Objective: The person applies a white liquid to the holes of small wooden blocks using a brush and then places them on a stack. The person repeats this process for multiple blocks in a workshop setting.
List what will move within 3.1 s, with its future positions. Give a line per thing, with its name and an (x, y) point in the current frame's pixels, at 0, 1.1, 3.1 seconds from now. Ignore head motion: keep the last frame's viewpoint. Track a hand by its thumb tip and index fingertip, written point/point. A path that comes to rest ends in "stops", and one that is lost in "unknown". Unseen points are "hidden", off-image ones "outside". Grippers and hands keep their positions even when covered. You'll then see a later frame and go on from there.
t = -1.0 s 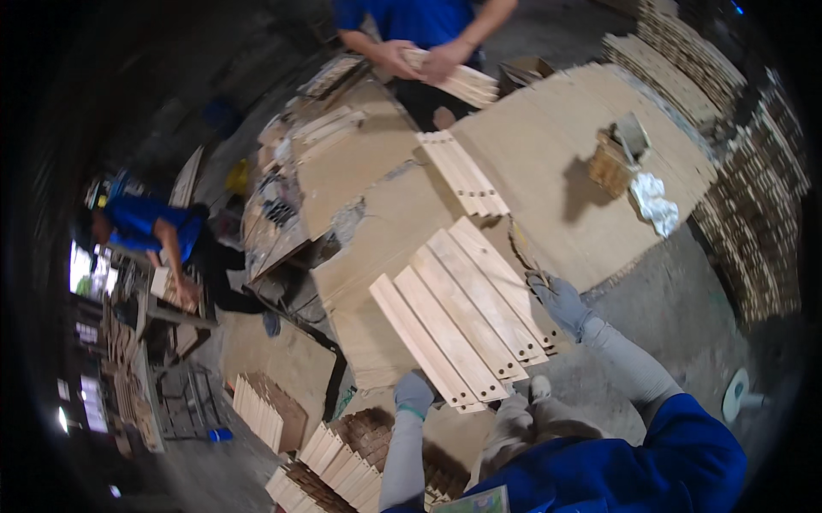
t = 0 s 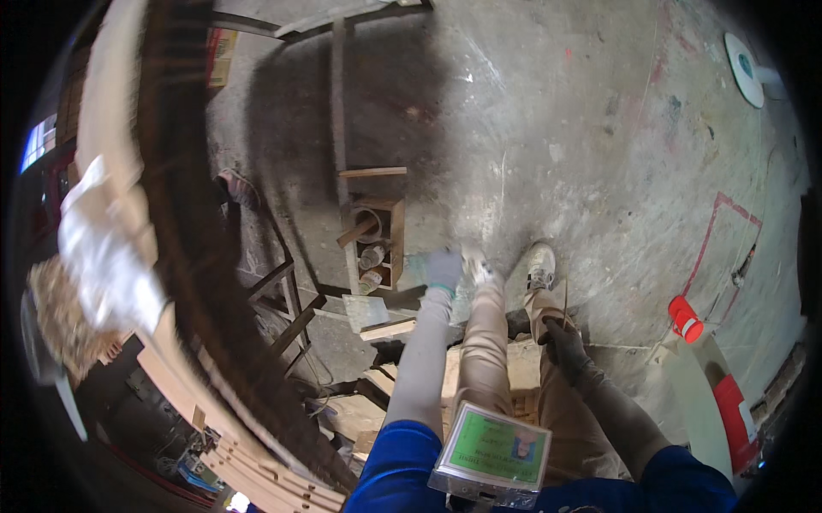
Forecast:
long narrow wooden stick: (372, 172) (390, 171) hidden
thin glue brush stick: (565, 305) (554, 238) hidden
left hand: (456, 246)/(452, 254) (393, 182)/(391, 180) unknown
right hand: (550, 321)/(543, 328) (531, 256)/(522, 258) unknown

